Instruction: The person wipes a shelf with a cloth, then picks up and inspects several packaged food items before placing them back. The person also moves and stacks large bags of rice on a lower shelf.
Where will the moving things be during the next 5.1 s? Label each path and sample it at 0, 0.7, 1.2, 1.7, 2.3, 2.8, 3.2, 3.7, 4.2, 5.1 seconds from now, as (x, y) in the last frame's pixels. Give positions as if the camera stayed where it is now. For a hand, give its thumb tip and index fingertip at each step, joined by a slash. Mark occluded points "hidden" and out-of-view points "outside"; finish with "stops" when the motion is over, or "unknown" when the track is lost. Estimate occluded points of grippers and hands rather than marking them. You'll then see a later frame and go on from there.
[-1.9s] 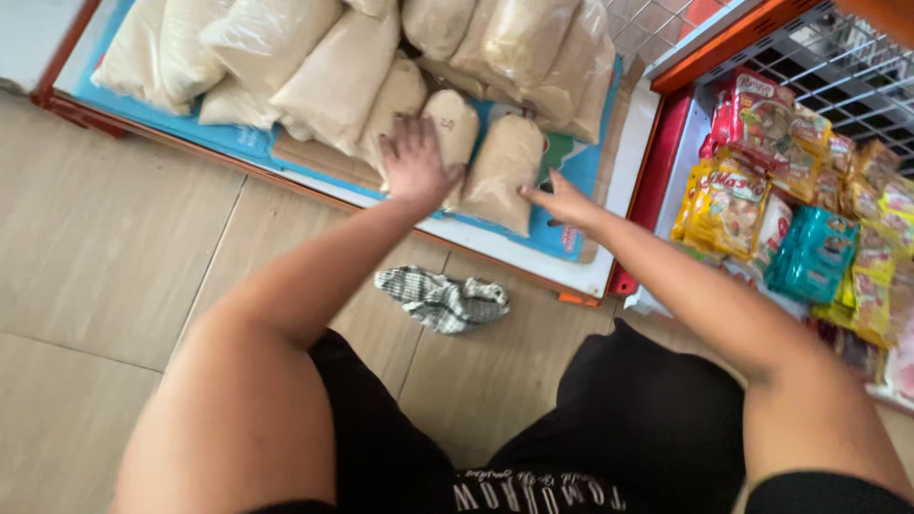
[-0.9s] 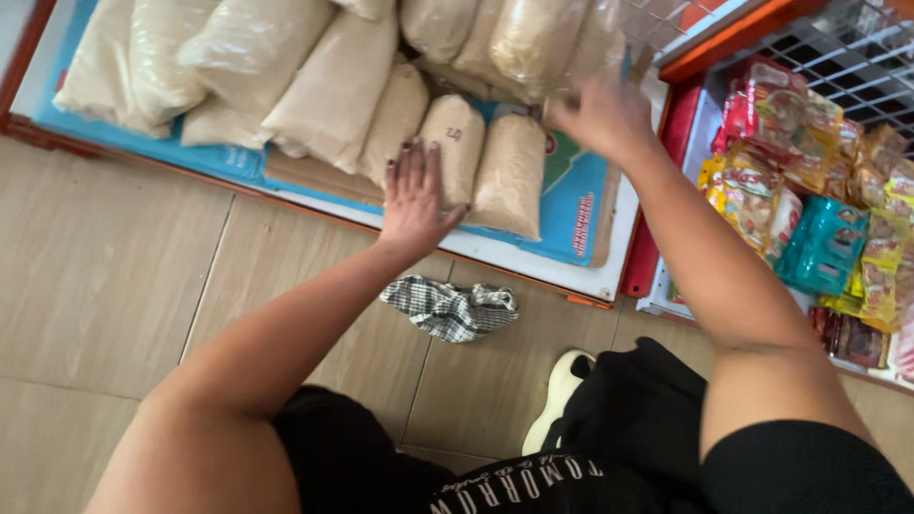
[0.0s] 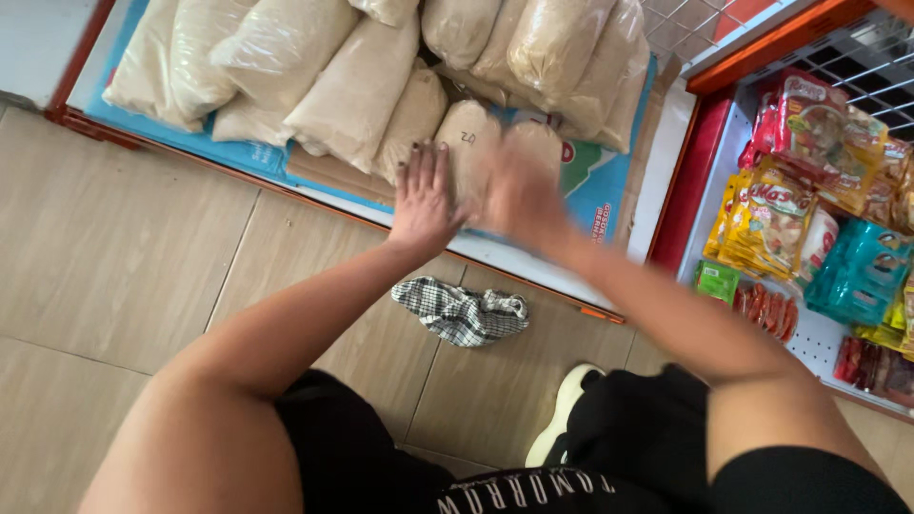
black and white checkered cloth: (461, 311) (480, 277) (535, 76) (456, 150) (459, 219) (420, 220) (442, 151) (435, 155) (415, 230) (418, 230)
small plain tan bag: (531, 157) (531, 157) (531, 157) (531, 157) (531, 157) (531, 157) (531, 157) (531, 157) (526, 190) (529, 193)
left hand: (454, 201)/(439, 140) (444, 247)/(446, 191) (434, 241)/(441, 191) (435, 231)/(420, 165) (431, 236)/(417, 176) (431, 253)/(411, 170) (380, 214)/(345, 141) (386, 228)/(354, 161) (404, 258)/(416, 220) (411, 257)/(422, 221)
right hand: (464, 210)/(489, 135) (520, 216)/(516, 193) (551, 40)/(565, 12) (427, 153)/(442, 94) (462, 210)/(450, 184) (432, 258)/(421, 238) (434, 162)/(431, 117) (444, 186)/(426, 153) (516, 208)/(551, 162) (510, 193)/(571, 160)

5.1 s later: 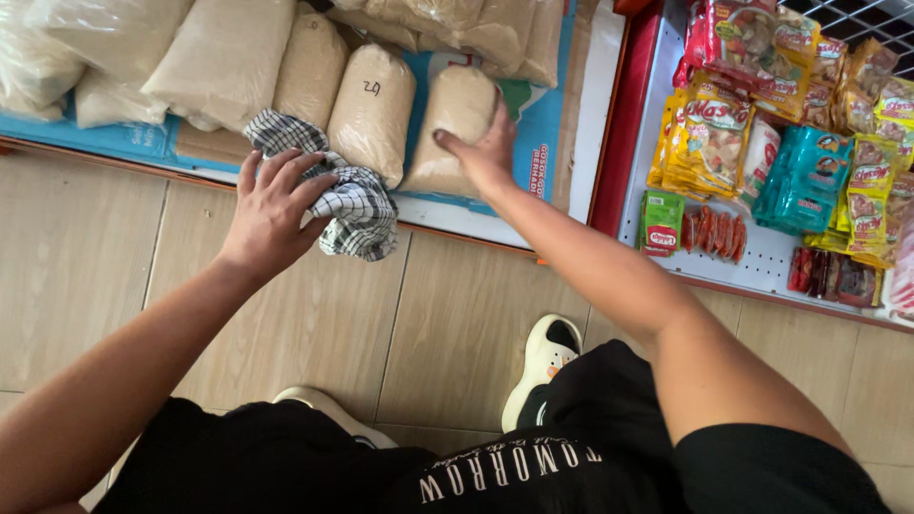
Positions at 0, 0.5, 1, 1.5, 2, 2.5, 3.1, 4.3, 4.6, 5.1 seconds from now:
black and white checkered cloth: (336, 188) (332, 187) (347, 227) (347, 249) (348, 253) (351, 249) (324, 243) (310, 262) stops
small plain tan bag: (453, 131) (531, 145) (526, 155) stops
small tan bag marked 1/2: (371, 114) (371, 114) (349, 114) (373, 129) (466, 138) stops
small tan bag with pointed corners: (308, 71) (308, 71) (308, 71) (308, 71) (308, 71) (308, 71) (308, 71) (282, 91) (308, 99) (315, 120)
long bag of white grains: (224, 57) (224, 57) (224, 57) (224, 57) (224, 57) (224, 57) (224, 57) (188, 73) (232, 71) (246, 73)
left hand: (331, 219)/(334, 177) (328, 216)/(329, 175) (336, 260)/(354, 237) (339, 276)/(349, 251) (341, 275)/(354, 248) (343, 272)/(356, 242) (315, 272)/(324, 248) (244, 147)/(255, 104) (297, 163)/(306, 109) (329, 188)/(312, 121)
right hand: (437, 137)/(500, 92) (520, 146)/(580, 109) (365, 142)/(315, 136) (398, 152)/(364, 159) (484, 157)/(450, 162) (503, 178)/(450, 163) (362, 181)/(360, 136) (313, 140)/(342, 112) (368, 153)/(383, 135) (361, 166)/(398, 147)

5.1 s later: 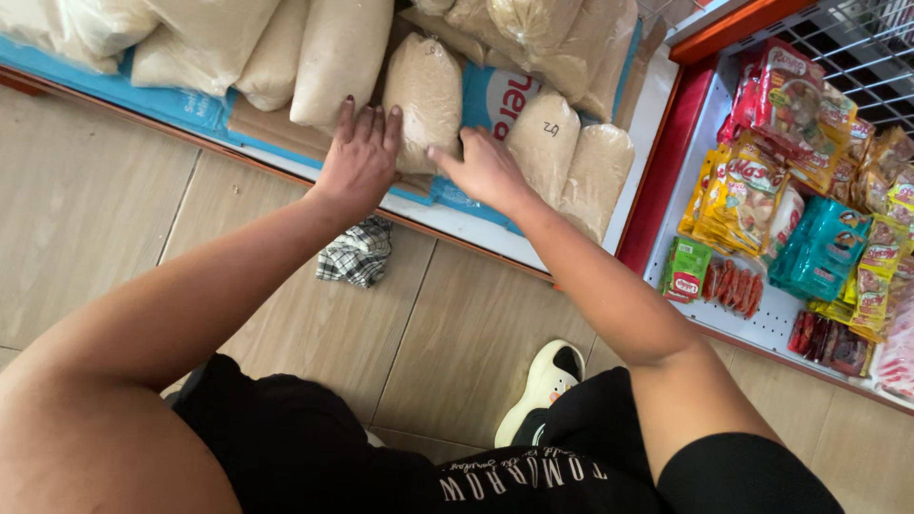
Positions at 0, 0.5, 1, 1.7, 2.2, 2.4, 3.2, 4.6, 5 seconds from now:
small tan bag with pointed corners: (424, 103) (430, 105) (458, 119) (499, 115) stops
large glossy bag of pale yellow grains: (533, 20) (533, 20) (533, 20) outside outside (649, 18) (424, 148) (361, 145) (429, 163)
left hand: (393, 172)/(393, 105) (385, 166)/(393, 113) (403, 173)/(414, 120) (432, 171)/(435, 118) (434, 153)/(435, 104) (442, 103)/(422, 57) (382, 150)/(389, 132) (326, 150)/(315, 121) (406, 209)/(405, 146)
right hand: (430, 156)/(464, 143) (423, 112)/(444, 97) (446, 127)/(498, 87) (501, 24)/outside outside (717, 23)/outside (484, 142)/(469, 94) (457, 139)/(458, 102) (480, 119)/(418, 130)

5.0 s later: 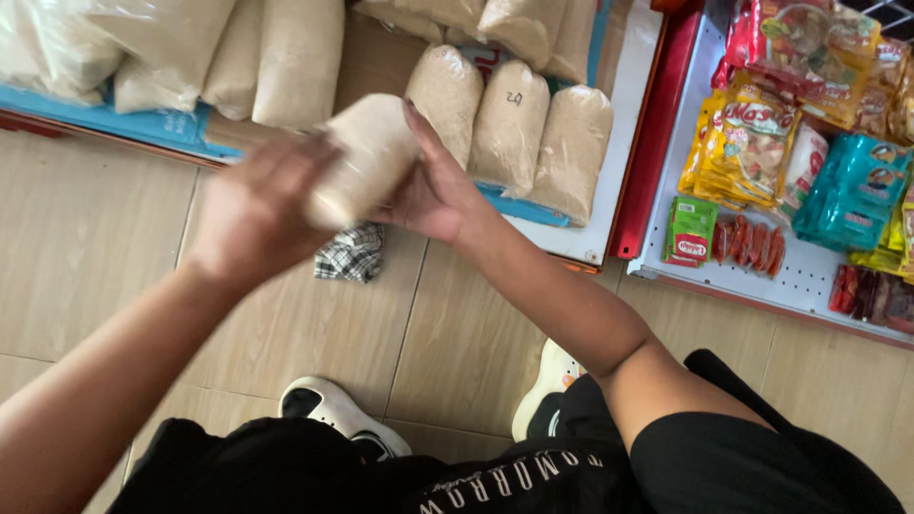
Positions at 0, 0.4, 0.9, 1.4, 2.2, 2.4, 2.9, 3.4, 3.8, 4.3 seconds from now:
small tan bag with pointed corners: (443, 103) (443, 103) (443, 103) (443, 103) (443, 103) (443, 103) (443, 103) (443, 103) (443, 103) (391, 106)
large glossy bag of pale yellow grains: (357, 161) (405, 149) (382, 176) (373, 182) (353, 182) (363, 194) (340, 225) (269, 218) (259, 259) (267, 232)
left hand: (349, 211)/(332, 146) (365, 251)/(381, 174) (376, 237)/(376, 182) (372, 239)/(369, 184) (354, 220)/(349, 197) (359, 223)/(359, 211) (337, 254)/(340, 223) (286, 269)/(277, 227) (269, 295)/(250, 242) (269, 271)/(258, 221)
right hand: (417, 108)/(363, 126) (452, 109)/(427, 96) (407, 175)/(390, 133) (380, 188)/(374, 123) (362, 188)/(366, 135) (367, 187)/(370, 149) (332, 234)/(350, 170) (422, 109)/(460, 75) (404, 118)/(470, 71) (397, 125)/(452, 52)

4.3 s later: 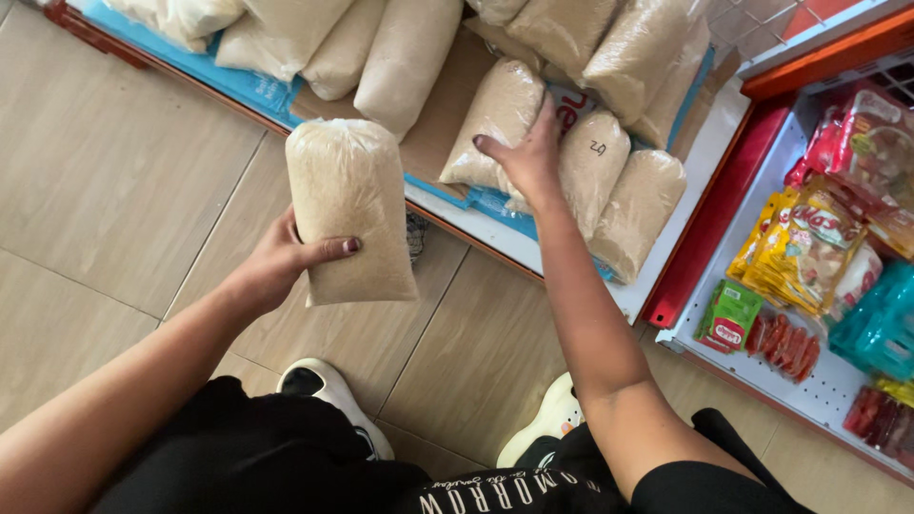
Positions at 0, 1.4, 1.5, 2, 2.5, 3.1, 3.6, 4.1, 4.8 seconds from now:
large glossy bag of pale yellow grains: (351, 211) (344, 193) (344, 194) (376, 212) (453, 173) (597, 12) (592, 20) (583, 35) (583, 35)
left hand: (351, 248)/(344, 200) (344, 224)/(342, 183) (350, 227)/(343, 182) (380, 245)/(365, 187) (370, 214)/(370, 187) (350, 215)/(364, 206) (345, 215)/(360, 209) (353, 217)/(367, 212) (363, 227)/(374, 222)
right hand: (481, 143)/(550, 90) (426, 182)/(431, 139) (396, 214)/(407, 151) (394, 248)/(404, 182) (473, 181)/(466, 162) outside unknown

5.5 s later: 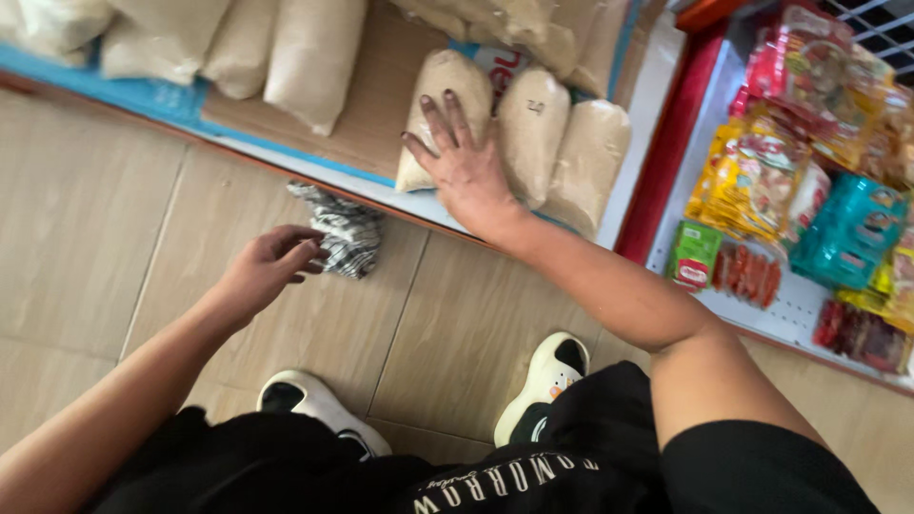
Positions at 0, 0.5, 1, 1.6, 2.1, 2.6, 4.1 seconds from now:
long bag of white grains: (316, 60) (316, 60) (308, 40) (324, 38) (316, 140) (308, 201) (297, 49)
left hand: (310, 245)/(321, 239) (304, 247)/(315, 243) (286, 201)/(307, 201) (286, 205)/(305, 204) (268, 163)/(318, 173) (280, 158)/(314, 151) (297, 122)/(269, 96)
right hand: (440, 178)/(408, 136) (435, 177)/(408, 129) (292, 78)/(356, 16) (308, 41)/outside (363, 163)/(341, 122) (355, 223)/(334, 165) (292, 42)/outside

